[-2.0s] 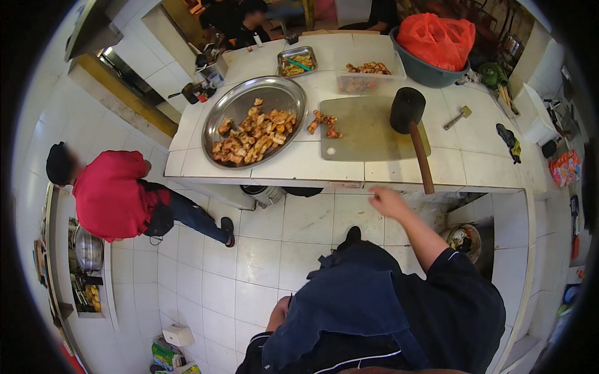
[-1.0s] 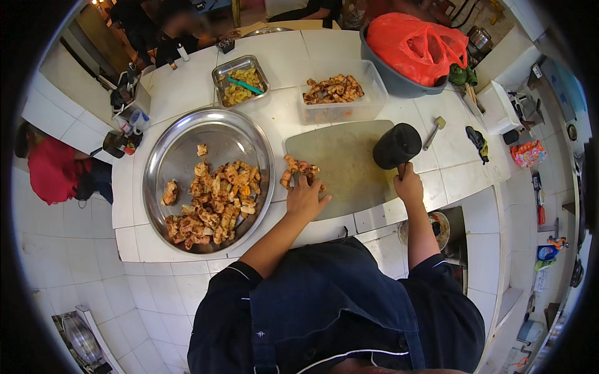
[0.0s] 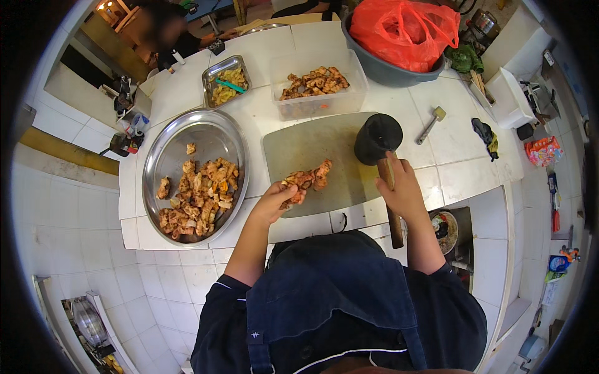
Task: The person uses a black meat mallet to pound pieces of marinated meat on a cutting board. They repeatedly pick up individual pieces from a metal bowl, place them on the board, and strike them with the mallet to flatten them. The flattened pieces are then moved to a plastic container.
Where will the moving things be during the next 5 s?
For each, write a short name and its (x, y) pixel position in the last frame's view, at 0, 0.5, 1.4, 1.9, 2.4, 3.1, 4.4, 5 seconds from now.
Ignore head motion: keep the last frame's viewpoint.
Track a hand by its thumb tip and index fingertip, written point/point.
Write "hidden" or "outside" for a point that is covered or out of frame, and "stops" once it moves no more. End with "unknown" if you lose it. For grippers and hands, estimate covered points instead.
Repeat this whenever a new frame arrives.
large branched orange-brown food piece: (310, 179) (340, 195) (340, 201) (349, 196) (326, 163) (333, 165) (339, 158) (322, 161)
elongated pinkish-brown food piece: hidden hidden hidden (306, 189) (258, 189) hidden (210, 199) (210, 199)
left hand: (297, 186)/(304, 186) (312, 196)/(331, 211) (314, 203)/(323, 217) (308, 193)/(304, 200) (267, 198)/(261, 195) (232, 202)/(212, 191) (329, 167)/(322, 154) (317, 171)/(309, 168)
right hand: (375, 185)/(388, 154) (342, 203)/(337, 189) (334, 213)/(333, 204) (332, 202)/(346, 198) (321, 176)/(320, 159) (363, 174)/(362, 159) (376, 172)/(384, 162) (373, 172)/(382, 162)

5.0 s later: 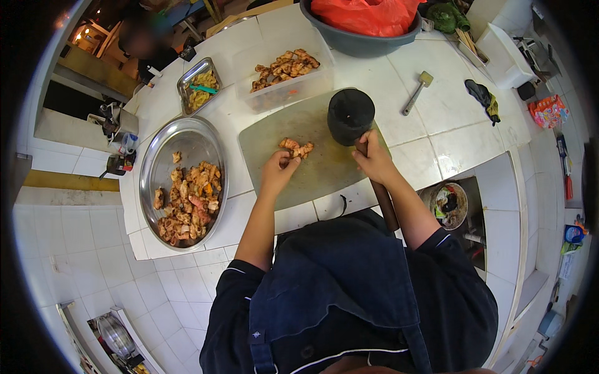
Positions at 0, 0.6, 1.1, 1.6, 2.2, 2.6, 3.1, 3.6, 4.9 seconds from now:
black mallet with wooden handle: (352, 123) (353, 124) (354, 123) (354, 122) (351, 122) (306, 83) (292, 117) (301, 118) (336, 128)
large branched orange-brown food piece: (297, 149) (299, 155) (303, 149) (303, 150) (295, 150) (295, 150) (295, 150) (295, 150) (296, 137)
left hand: (296, 159)/(289, 157) (291, 159)/(282, 145) (306, 166)/(302, 151) (291, 156)/(285, 152) (282, 204)/(273, 194) (282, 207)/(275, 201) (281, 206)/(275, 199) (280, 207)/(275, 200) (283, 149)/(283, 134)
right hand: (354, 153)/(364, 141) (352, 148)/(359, 145) (358, 147)/(367, 141) (359, 148)/(366, 140) (357, 146)/(365, 135) (314, 114)/(324, 114) (307, 138)/(322, 131) (308, 132)/(326, 124) (338, 151)/(350, 145)

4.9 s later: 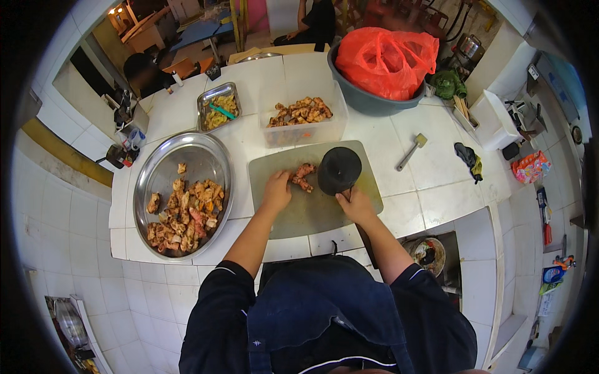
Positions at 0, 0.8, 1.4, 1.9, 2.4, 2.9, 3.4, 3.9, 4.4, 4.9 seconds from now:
black mallet with wooden handle: (341, 175) (342, 149) (343, 154) (353, 135) (361, 173) (355, 175) (346, 173) (352, 176) (353, 169) (317, 169)
large branched orange-brown food piece: (302, 177) (296, 184) (299, 177) (302, 175) (299, 177) (296, 178) (308, 181) (304, 174) (290, 178) (290, 178)
left hand: (287, 186)/(290, 172) (300, 208)/(293, 199) (304, 201)/(296, 195) (303, 203)/(295, 196) (297, 200)/(289, 195) (267, 178)/(267, 178) (293, 195)/(286, 182) (298, 193)/(292, 178) (291, 221)/(284, 200) (283, 232)/(275, 216)
right hand: (338, 196)/(348, 192) (341, 178)/(347, 172) (345, 162)/(346, 174) (340, 161)/(343, 172) (357, 190)/(362, 195) (350, 194)/(359, 191) (345, 194)/(356, 190) (347, 195)/(357, 194) (347, 188)/(353, 193) (317, 191)/(327, 190)

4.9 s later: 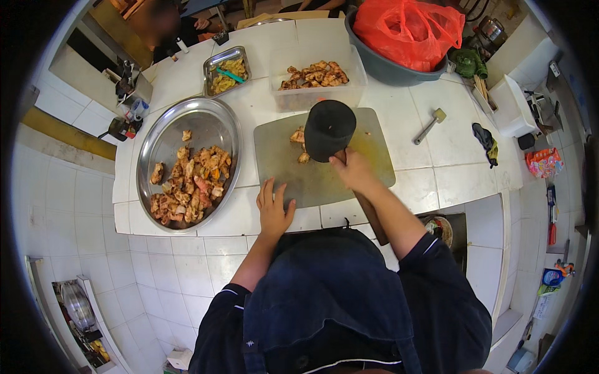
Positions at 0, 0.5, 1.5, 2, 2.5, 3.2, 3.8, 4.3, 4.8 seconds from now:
black mallet with wooden handle: (331, 137) (327, 117) (349, 109) (340, 149) (356, 145) stops
large branched orange-brown food piece: (300, 143) (300, 143) (300, 143) (314, 138) (314, 134) (263, 134) (183, 158) hidden hidden
left hand: (293, 202)/(284, 184) (294, 203)/(286, 187) (292, 203)/(285, 189) (296, 154)/(294, 142) (292, 149)/(295, 132) (260, 168)/(254, 160) (206, 176)/(198, 167) (305, 140)/(303, 130) (299, 136)/(298, 132)
right hand: (331, 159)/(341, 159) (323, 146)/(336, 143) (347, 134)/(353, 135) (346, 170)/(359, 170) (355, 166)/(366, 167) (356, 166)/(366, 163) (358, 166)/(368, 161) (357, 166)/(367, 165) (356, 167)/(366, 165)

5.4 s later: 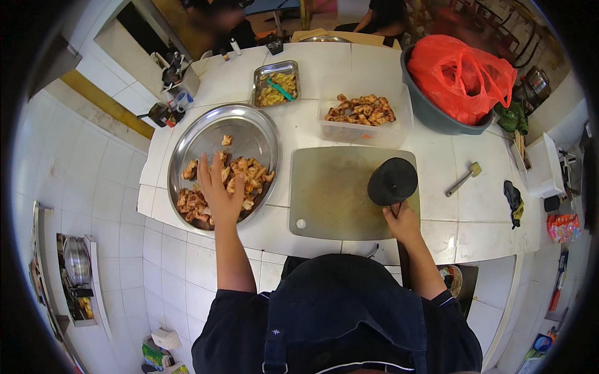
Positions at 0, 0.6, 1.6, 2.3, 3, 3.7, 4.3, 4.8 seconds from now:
black mallet with wooden handle: (392, 186) (392, 184) (392, 186) (392, 195) (392, 189) (391, 186) (382, 179) (384, 183)
long knobbly orange-brown food piece: hidden hidden hidden hidden hidden (344, 195) (334, 203) (341, 196)
left hand: (240, 175)/(225, 158) (333, 225)/(330, 201) (328, 187)/(326, 178) (368, 125)/(367, 100) (363, 114)/(368, 105) (334, 197)/(331, 181) (327, 202)/(325, 192) (330, 203)/(326, 189)
right hand: (385, 209)/(397, 205) (386, 208)/(396, 204) (385, 209)/(396, 205) (385, 216)/(393, 217) (385, 214)/(396, 209) (383, 211)/(394, 205) stops

